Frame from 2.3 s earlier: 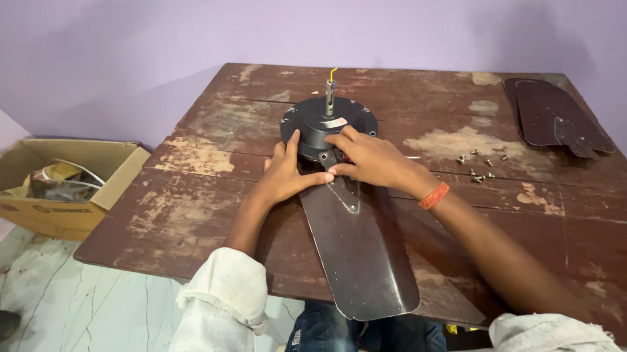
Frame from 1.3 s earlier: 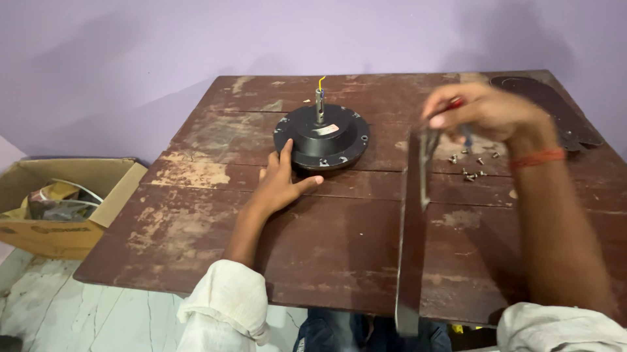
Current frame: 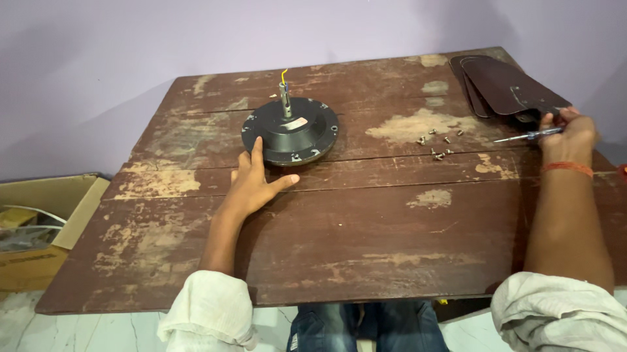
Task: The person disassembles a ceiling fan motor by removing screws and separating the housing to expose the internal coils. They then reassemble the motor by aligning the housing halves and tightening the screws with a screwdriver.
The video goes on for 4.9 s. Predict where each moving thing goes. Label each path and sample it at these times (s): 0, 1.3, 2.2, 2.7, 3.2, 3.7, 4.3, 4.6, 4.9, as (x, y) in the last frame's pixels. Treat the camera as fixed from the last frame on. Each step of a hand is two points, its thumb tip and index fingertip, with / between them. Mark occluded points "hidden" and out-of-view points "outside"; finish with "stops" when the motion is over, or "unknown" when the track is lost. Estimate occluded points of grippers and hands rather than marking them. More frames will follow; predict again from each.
dark brown fan blade: (509, 88) (498, 87) (495, 86) stops
tester screwdriver with red cap: (537, 134) (515, 150) (522, 168) (522, 168) (521, 169) (519, 170) hidden hidden hidden
right hand: (565, 114)/(567, 107) (530, 113)/(542, 113) (518, 115)/(531, 113) (513, 117)/(525, 111) (510, 117)/(524, 109) (505, 120)/(526, 110) (501, 112)/(526, 103) stops

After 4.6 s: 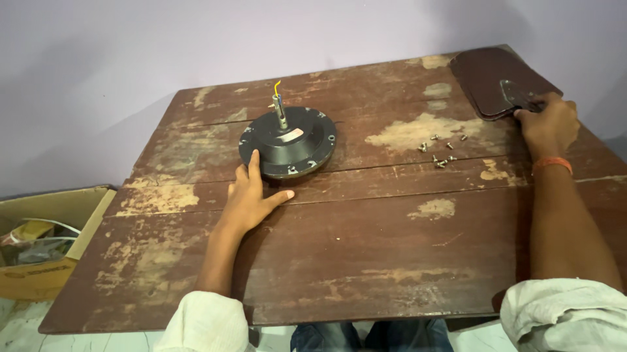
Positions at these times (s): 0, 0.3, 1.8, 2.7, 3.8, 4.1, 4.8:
dark brown fan blade: (500, 81) (499, 82) (501, 84) (494, 86) (503, 102) stops
tester screwdriver with red cap: hidden hidden hidden hidden (551, 159) (546, 132) (470, 71)
black fan motor body with shaft and coils: (288, 140) (288, 140) (288, 140) (288, 140) (294, 137) (298, 134) (323, 131)
left hand: (293, 195)/(252, 151) (294, 195)/(252, 150) (294, 194)/(252, 151) (292, 194)/(252, 151) (248, 123)/(247, 137) (253, 115)/(250, 122) (281, 105)/(272, 105)
right hand: (517, 114)/(538, 101) (515, 114)/(539, 105) (516, 114)/(537, 107) (521, 107)/(546, 104) (575, 97)/(582, 99) (593, 67)/(595, 77) outside/(497, 15)

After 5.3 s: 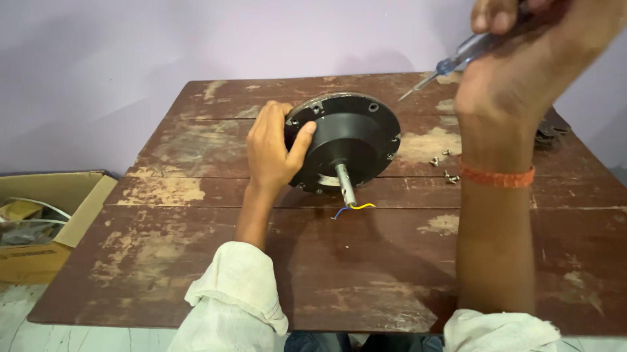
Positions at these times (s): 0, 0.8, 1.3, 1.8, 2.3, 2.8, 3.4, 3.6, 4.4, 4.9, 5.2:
tester screwdriver with red cap: (465, 55) (435, 94) (418, 105) (410, 110) (403, 123) (423, 108) (415, 111) (407, 110) (389, 109) (424, 86) (427, 85)
black fan motor body with shaft and coils: (341, 145) (350, 160) (349, 163) (349, 163) (348, 162) (348, 163) (348, 162) (348, 160) (346, 151) stops
left hand: (311, 124)/(293, 116) (310, 131)/(296, 133) (309, 130)/(295, 130) (308, 131)/(295, 131) (306, 131)/(295, 130) (306, 131)/(295, 130) (304, 129)/(295, 129) (306, 127)/(295, 128) (310, 130)/(299, 111) (306, 125)/(303, 107) (304, 122)/(303, 106)
right hand: outside/(523, 35) (597, 32)/(498, 85) (551, 42)/(476, 77) (548, 52)/(470, 96) (539, 33)/(461, 99) (597, 20)/(487, 84) (558, 39)/(466, 86) (539, 43)/(453, 87) (444, 24)/(410, 75) outside/(493, 49) outside/(504, 48)

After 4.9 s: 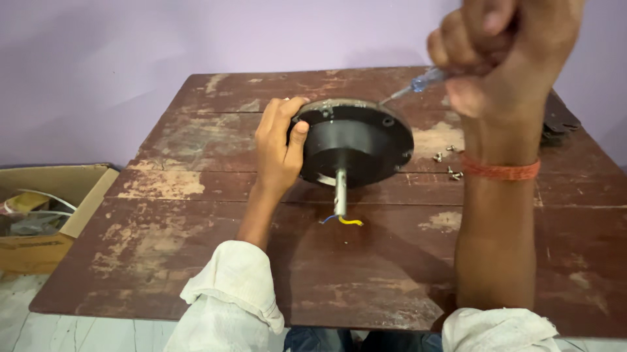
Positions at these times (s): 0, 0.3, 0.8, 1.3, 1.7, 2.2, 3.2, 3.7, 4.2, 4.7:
tester screwdriver with red cap: (428, 79) (431, 78) (422, 86) (401, 36) (444, 37) (461, 33) (392, 172) (387, 155) (446, 197) (446, 139)
black fan motor body with shaft and coils: (350, 146) (350, 146) (352, 153) (368, 148) (365, 145) (363, 147) (322, 164) (302, 164) (299, 171) (304, 181)
round motor housing cover: hidden hidden hidden hidden hidden hidden (340, 149) (339, 128) (376, 133) (383, 136)
left hand: (306, 119)/(304, 100) (305, 116)/(304, 100) (347, 117)/(323, 86) (367, 92)/(339, 94) (361, 95)/(345, 91) (361, 96)/(346, 97) (286, 105)/(295, 114) (262, 113)/(267, 94) (263, 125)/(279, 96) (268, 137)/(302, 97)
right hand: outside/(502, 41) outside/(513, 40) outside/(493, 46) outside/(390, 52) outside/(438, 51) outside/(470, 29) (370, 202)/(358, 147) (378, 154)/(381, 126) (422, 137)/(415, 139) (437, 137)/(451, 136)

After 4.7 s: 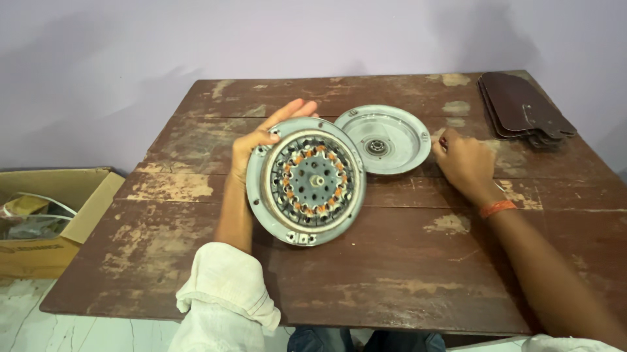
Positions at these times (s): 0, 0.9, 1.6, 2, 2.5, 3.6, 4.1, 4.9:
tester screwdriver with red cap: (443, 143) (447, 136) (458, 139) (453, 139) (458, 135) (449, 157) (412, 206) (439, 142)
black fan motor body with shaft and coils: (307, 181) (330, 183) (345, 176) (341, 176) (339, 175) (344, 176) (319, 175) (307, 180)
round motor housing cover: (382, 140) (398, 137) (411, 139) (407, 138) (409, 138) (409, 139) (370, 165) (371, 173)
left hand: (272, 138)/(305, 100) (301, 131)/(310, 130) (314, 137)/(319, 137) (316, 142)/(318, 134) (311, 142)/(312, 135) (310, 151)/(310, 138) (310, 149)/(312, 139) (286, 137)/(309, 137)
right hand: (434, 141)/(447, 140) (437, 142)/(444, 130) (444, 136)/(461, 138) (440, 139)/(456, 138) (444, 137)/(451, 131) (428, 137)/(434, 136) (330, 221)/(325, 215) (416, 128)/(415, 120)

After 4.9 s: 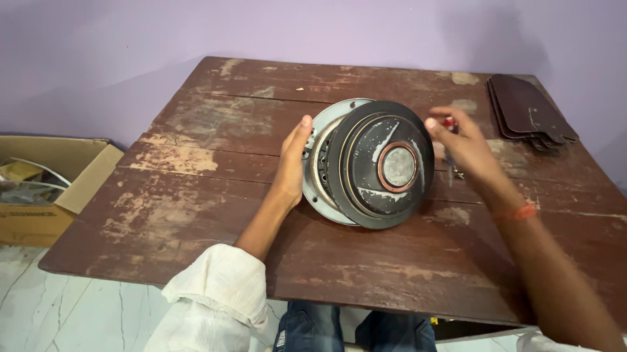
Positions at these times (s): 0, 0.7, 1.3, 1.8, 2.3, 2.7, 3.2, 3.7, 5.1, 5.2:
tester screwdriver with red cap: (453, 137) (443, 128) (434, 127) (431, 132) (433, 142) (427, 146) (428, 136) (433, 135) (435, 256) (435, 256)
black fan motor body with shaft and coils: (321, 164) (317, 126) hidden hidden hidden hidden hidden hidden hidden hidden
round motor housing cover: (382, 164) (371, 164) (362, 165) (363, 163) (361, 163) (358, 162) (357, 161) (366, 162) stops
left hand: (304, 120)/(326, 122) (333, 135)/(326, 113) (324, 128)/(322, 111) (322, 132)/(312, 116) (303, 129)/(304, 136) (295, 126)/(298, 146) (293, 126)/(315, 129) (317, 136)/(320, 144) (353, 174)/(319, 134) (345, 166)/(318, 135)
right hand: (431, 121)/(430, 114) (421, 125)/(417, 122) (412, 123)/(406, 122) (410, 129)/(411, 121) (408, 135)/(400, 121) (407, 134)/(401, 142) (405, 128)/(401, 137) (412, 127)/(406, 136) (386, 150)/(408, 111) (387, 149)/(407, 111)

